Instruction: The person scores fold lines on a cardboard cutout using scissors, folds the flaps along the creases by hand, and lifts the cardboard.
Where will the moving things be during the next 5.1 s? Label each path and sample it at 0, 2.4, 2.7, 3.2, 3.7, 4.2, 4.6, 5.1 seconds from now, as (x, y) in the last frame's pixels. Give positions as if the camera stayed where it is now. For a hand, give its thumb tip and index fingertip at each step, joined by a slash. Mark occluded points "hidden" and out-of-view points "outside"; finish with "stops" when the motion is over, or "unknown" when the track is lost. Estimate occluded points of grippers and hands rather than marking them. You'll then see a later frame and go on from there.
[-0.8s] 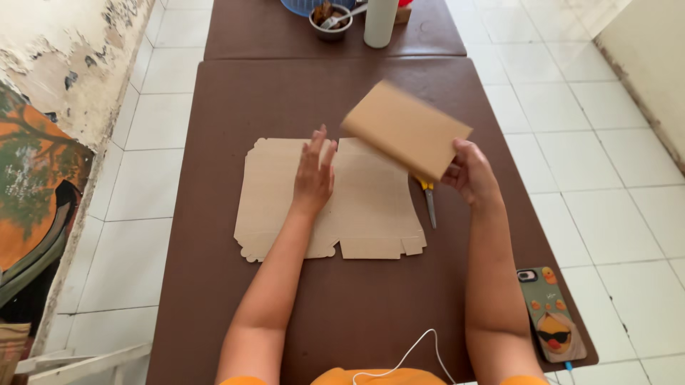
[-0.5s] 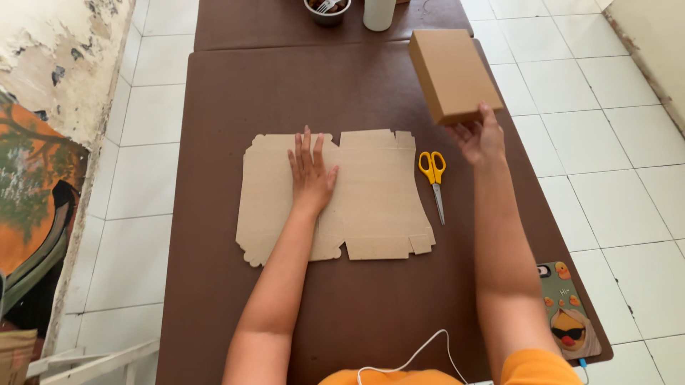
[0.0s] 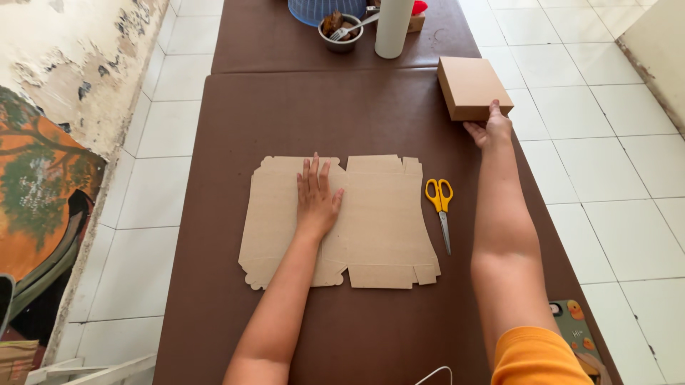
folded brown cardboard box: (473, 88) (469, 105) stops
yellow-handled scissors: (442, 212) (442, 212) (442, 212) (442, 212) (453, 213) (432, 234) (433, 228) (441, 221)
die-cut cardboard sheet with flaps: (337, 220) (337, 220) (337, 220) (337, 220) (337, 220) (337, 220) (331, 230) (328, 232)
right hand: (497, 99)/(488, 109) (595, 98)/(609, 68) (559, 118)/(568, 90) (420, 202)/(453, 192) (431, 197)/(458, 179) (415, 217)/(420, 209) (415, 208)/(419, 203) (428, 201)/(424, 195)

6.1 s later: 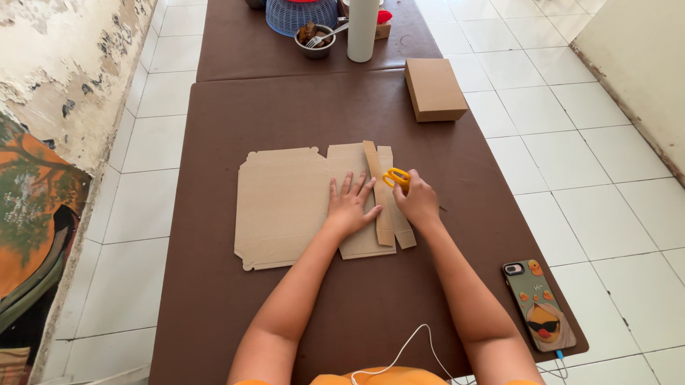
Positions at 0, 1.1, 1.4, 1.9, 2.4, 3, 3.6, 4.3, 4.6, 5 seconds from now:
yellow-handled scissors: (411, 186) (380, 142) (384, 142) (394, 191) (403, 236) (392, 170) (393, 146) (403, 199) (408, 231) (398, 199)
right hand: (395, 184)/(405, 181) (391, 144)/(391, 146) (391, 142)/(391, 144) (392, 189)/(398, 182) (404, 231)/(408, 225) (389, 173)/(392, 167) (389, 142)/(388, 146) (394, 198)/(401, 192) (404, 232)/(409, 225) (400, 199)/(401, 198)

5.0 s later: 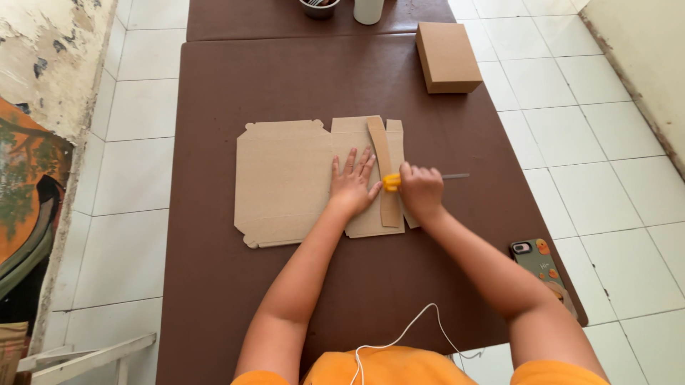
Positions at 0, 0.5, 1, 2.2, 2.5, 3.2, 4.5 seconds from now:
yellow-handled scissors: (413, 180) (401, 122) (408, 153) (423, 156) (430, 153) (404, 161) (408, 180)
left hand: (380, 184)/(372, 154) (381, 185)/(373, 154) (376, 179)/(371, 153) (392, 169)/(380, 155) (380, 158)/(370, 149) (360, 176)/(363, 154) (351, 158)/(326, 135)
right hand: (404, 176)/(406, 175) (398, 113)/(397, 116) (404, 146)/(403, 147) (397, 152)/(405, 161) (402, 152)/(414, 156) (380, 163)/(391, 147) (393, 178)/(402, 176)

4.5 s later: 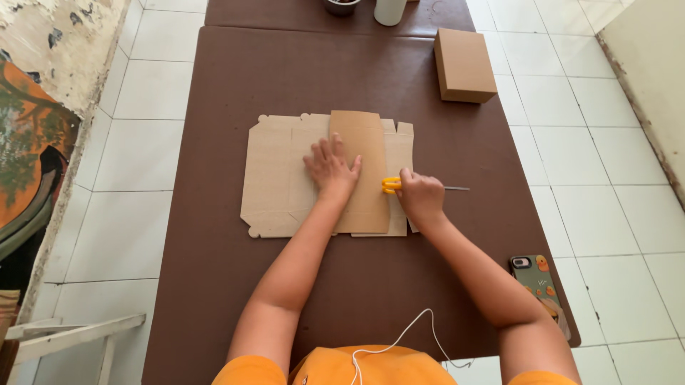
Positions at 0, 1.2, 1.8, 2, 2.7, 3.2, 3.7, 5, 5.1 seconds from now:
yellow-handled scissors: (412, 187) (404, 147) (410, 211) (406, 185) (397, 125) (405, 173) (410, 214) (407, 174) (407, 188)
left hand: (357, 159)/(334, 134) (359, 162)/(354, 138) stops
right hand: (397, 183)/(407, 182) (397, 142)/(399, 141) (399, 207)/(403, 205) (399, 181)/(399, 180) (396, 120)/(396, 122) (396, 168)/(400, 166) (398, 212)/(404, 210) (396, 172)/(401, 169) (396, 184)/(402, 182)

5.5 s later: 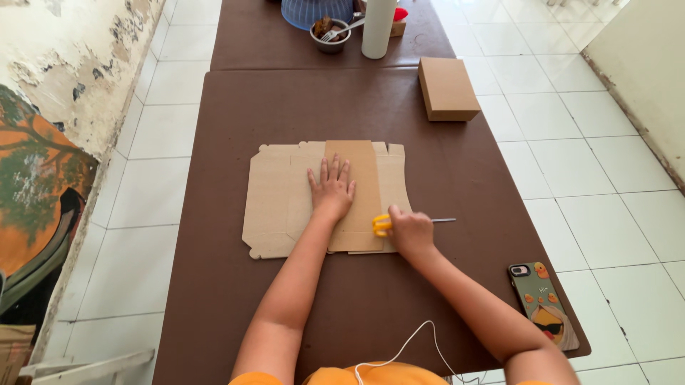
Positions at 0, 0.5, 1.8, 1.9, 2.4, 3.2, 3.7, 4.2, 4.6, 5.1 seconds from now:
yellow-handled scissors: (402, 224) (431, 176) (423, 185) (423, 186) (430, 180) (412, 185) (395, 208) (409, 190) (406, 191) (397, 149)
die-cut cardboard sheet with flaps: (319, 198) (321, 201) (343, 196) (342, 197) (339, 173) (331, 189) (325, 191) stops
left hand: (353, 184)/(345, 160) (332, 179)/(310, 176) (301, 170)/(278, 141) (296, 181)/(287, 167) (269, 169)/(261, 151) (375, 200)/(375, 175) (371, 188)/(368, 166) (369, 192)/(369, 170) stops
right hand: (390, 225)/(396, 218) (417, 180)/(419, 166) (405, 191)/(409, 178) (406, 193)/(410, 180) (406, 179)/(419, 177) (392, 187)/(410, 180) (374, 212)/(376, 201) (391, 190)/(401, 185) (397, 183)/(399, 186) (393, 139)/(393, 142)

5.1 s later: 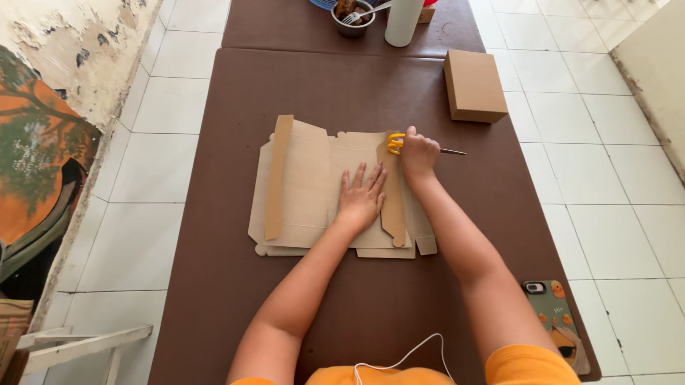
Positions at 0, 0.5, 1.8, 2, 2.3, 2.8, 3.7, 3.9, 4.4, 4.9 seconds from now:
yellow-handled scissors: (415, 147) (419, 169) (415, 143) (416, 152) (423, 188) (427, 218) (418, 158) (421, 178) (430, 224) (422, 160)
right hand: (412, 136)/(411, 139) (412, 165)/(415, 163) (414, 131)/(413, 135) (415, 144)/(414, 145) (411, 185)/(417, 182) (415, 215)/(419, 212) (414, 149)/(414, 152) (418, 169)/(417, 171) (417, 221)/(423, 218) (417, 151)/(417, 149)

